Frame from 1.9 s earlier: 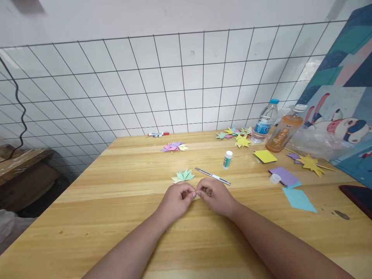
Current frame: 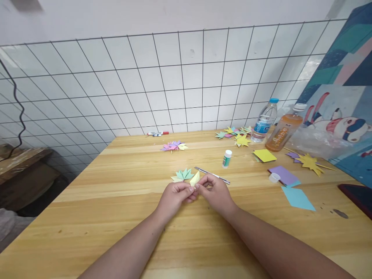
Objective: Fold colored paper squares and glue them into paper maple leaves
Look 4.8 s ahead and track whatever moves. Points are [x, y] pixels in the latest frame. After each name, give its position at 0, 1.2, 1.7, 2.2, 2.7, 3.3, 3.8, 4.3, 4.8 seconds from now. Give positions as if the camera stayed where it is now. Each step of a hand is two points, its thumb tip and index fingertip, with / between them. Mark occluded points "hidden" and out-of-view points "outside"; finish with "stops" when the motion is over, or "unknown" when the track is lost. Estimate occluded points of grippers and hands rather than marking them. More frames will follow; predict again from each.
left hand: [197, 187]/[199, 192] [194, 188]/[194, 191] [194, 187]/[194, 187] [193, 183]/[193, 181] [199, 189]/[197, 182] [198, 188]/[197, 184] [198, 188]/[197, 186] [200, 187]/[197, 188] [199, 192]/[197, 189]
right hand: [196, 185]/[199, 187] [195, 187]/[202, 192] [199, 188]/[196, 188] [200, 187]/[193, 185] [200, 185]/[196, 177] [198, 186]/[195, 185] [196, 187]/[197, 186] stops

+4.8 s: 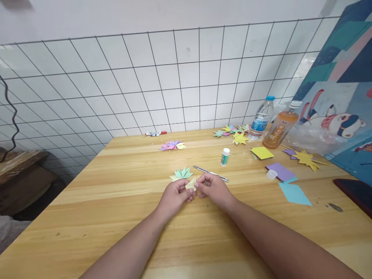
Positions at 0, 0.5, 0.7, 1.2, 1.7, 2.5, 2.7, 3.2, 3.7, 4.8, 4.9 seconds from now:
pale yellow folded paper piece: [191, 184] [190, 187] [191, 183] [196, 188] [195, 191] [190, 187] [190, 187] [192, 187] [191, 189] [191, 194] [191, 194]
left hand: [198, 190]/[196, 188] [196, 189]/[192, 192] [195, 185]/[194, 186] [197, 190]/[194, 192] [196, 189]/[195, 188] [190, 181]/[191, 183] [191, 182]/[191, 184] [193, 183]/[192, 186] stops
right hand: [194, 185]/[197, 185] [197, 187]/[191, 179] [197, 186]/[192, 180] [199, 180]/[197, 180] [197, 186]/[192, 178] [202, 183]/[192, 182] [199, 184]/[192, 184] [200, 183]/[193, 177] [197, 184]/[194, 182] [200, 188]/[191, 189] [200, 188]/[191, 188]

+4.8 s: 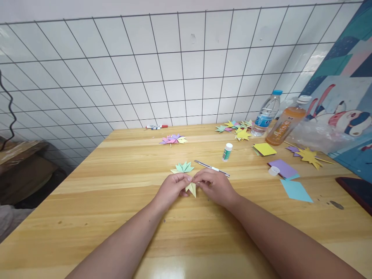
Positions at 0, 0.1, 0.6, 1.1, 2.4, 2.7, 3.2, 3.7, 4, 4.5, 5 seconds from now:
pale yellow folded paper piece: [192, 188] [192, 188] [193, 187] [191, 182] [192, 181] [195, 182] [197, 182] [193, 176] [197, 173] [211, 168] [211, 168]
green, yellow and pink paper maple leaf: [183, 168] [183, 168] [183, 168] [183, 168] [183, 168] [183, 168] [183, 168] [183, 168] [183, 168] [185, 166] [193, 178]
green and white glue stick: [227, 152] [227, 152] [227, 152] [227, 152] [227, 152] [227, 152] [227, 152] [227, 152] [227, 152] [227, 152] [218, 156]
left hand: [195, 178]/[194, 183] [195, 178]/[194, 182] [196, 178]/[194, 181] [192, 174]/[192, 176] [194, 175]/[191, 180] [197, 180]/[195, 179] [202, 186]/[199, 181] [198, 181]/[193, 179] [190, 177]/[188, 173] [183, 182]/[184, 171] [193, 190]/[196, 181]
right hand: [200, 182]/[192, 183] [201, 182]/[192, 182] [194, 180]/[196, 184] [194, 180]/[194, 182] [196, 177]/[197, 185] [197, 174]/[201, 185] [199, 172]/[205, 184] [194, 180]/[195, 179] [202, 173]/[201, 175] [227, 158]/[237, 145] [219, 161]/[220, 154]

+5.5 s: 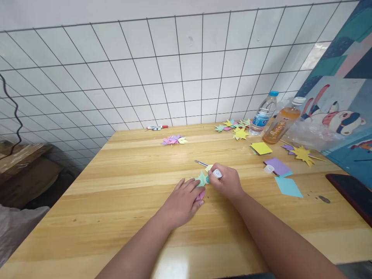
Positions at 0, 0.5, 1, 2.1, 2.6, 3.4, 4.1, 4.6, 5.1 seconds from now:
pale yellow folded paper piece: [209, 168] [209, 168] [209, 168] [209, 168] [209, 168] [209, 168] [204, 172] [197, 181] [196, 181]
green, yellow and pink paper maple leaf: [201, 182] [199, 180] [200, 179] [200, 180] [201, 180] [200, 181] [197, 184] [194, 190] [193, 192]
green and white glue stick: [213, 176] [210, 176] [210, 173] [209, 175] [225, 149] [221, 146] stops
left hand: [203, 201]/[207, 192] [204, 203]/[206, 193] [205, 199]/[205, 197] [204, 201]/[204, 196] [203, 201]/[204, 191] [196, 192]/[201, 193] [196, 188]/[199, 178] [195, 184]/[193, 191] [193, 182]/[193, 187]
right hand: [210, 171]/[212, 174] [205, 174]/[208, 177] [206, 170]/[208, 173] [205, 172]/[207, 175] [228, 152]/[221, 150] [223, 165]/[217, 152] [207, 171]/[202, 170] [196, 185]/[197, 180] [195, 181]/[195, 177]

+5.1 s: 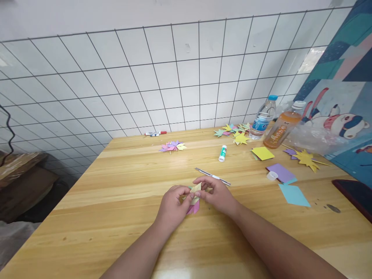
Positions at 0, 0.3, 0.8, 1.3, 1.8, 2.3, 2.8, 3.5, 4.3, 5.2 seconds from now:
pale yellow folded paper piece: [196, 192] [200, 188] [205, 189] [204, 192] [203, 192] [204, 191] [202, 191] [202, 191] [202, 191] [182, 190]
green, yellow and pink paper maple leaf: [194, 203] [195, 199] [198, 193] [198, 191] [198, 191] [197, 189] [197, 189] [194, 189] [192, 188] [190, 188]
left hand: [193, 193]/[193, 198] [194, 199]/[200, 196] [198, 206]/[203, 199] [198, 205]/[203, 200] [200, 205]/[204, 200] [199, 205]/[205, 203] [199, 204]/[205, 200] [191, 198]/[192, 189] [189, 197]/[186, 190] [153, 175]/[161, 177]
right hand: [195, 191]/[195, 187] [201, 185]/[202, 187] [205, 186]/[207, 186] [205, 188]/[207, 189] [205, 188]/[207, 188] [204, 185]/[209, 186] [207, 178]/[209, 184] [211, 178]/[209, 173] [208, 182]/[206, 180] [199, 179]/[197, 185]

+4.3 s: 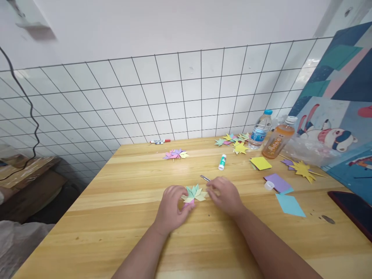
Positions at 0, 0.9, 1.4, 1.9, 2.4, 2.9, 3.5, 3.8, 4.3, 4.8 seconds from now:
pale yellow folded paper piece: [201, 196] [184, 196] [196, 182] [196, 184] [200, 188] stops
bright yellow paper square: [261, 163] [261, 163] [261, 163] [261, 163] [261, 163] [261, 163] [257, 162] [257, 162] [258, 160] [234, 177]
left hand: [191, 203]/[188, 196] [158, 181]/[165, 183] [162, 181]/[168, 185] [194, 202]/[193, 196] [195, 207]/[197, 204] [187, 194]/[187, 196] [186, 193]/[186, 198] [185, 193]/[187, 198] [188, 196]/[194, 206] [194, 223]/[196, 231]
right hand: [209, 190]/[207, 188] [200, 186]/[198, 192] [208, 197]/[202, 190] [201, 206]/[196, 190] [199, 214]/[198, 194] [243, 180]/[242, 169] [258, 169]/[261, 170] [261, 168]/[263, 172] [256, 167]/[253, 168] unknown

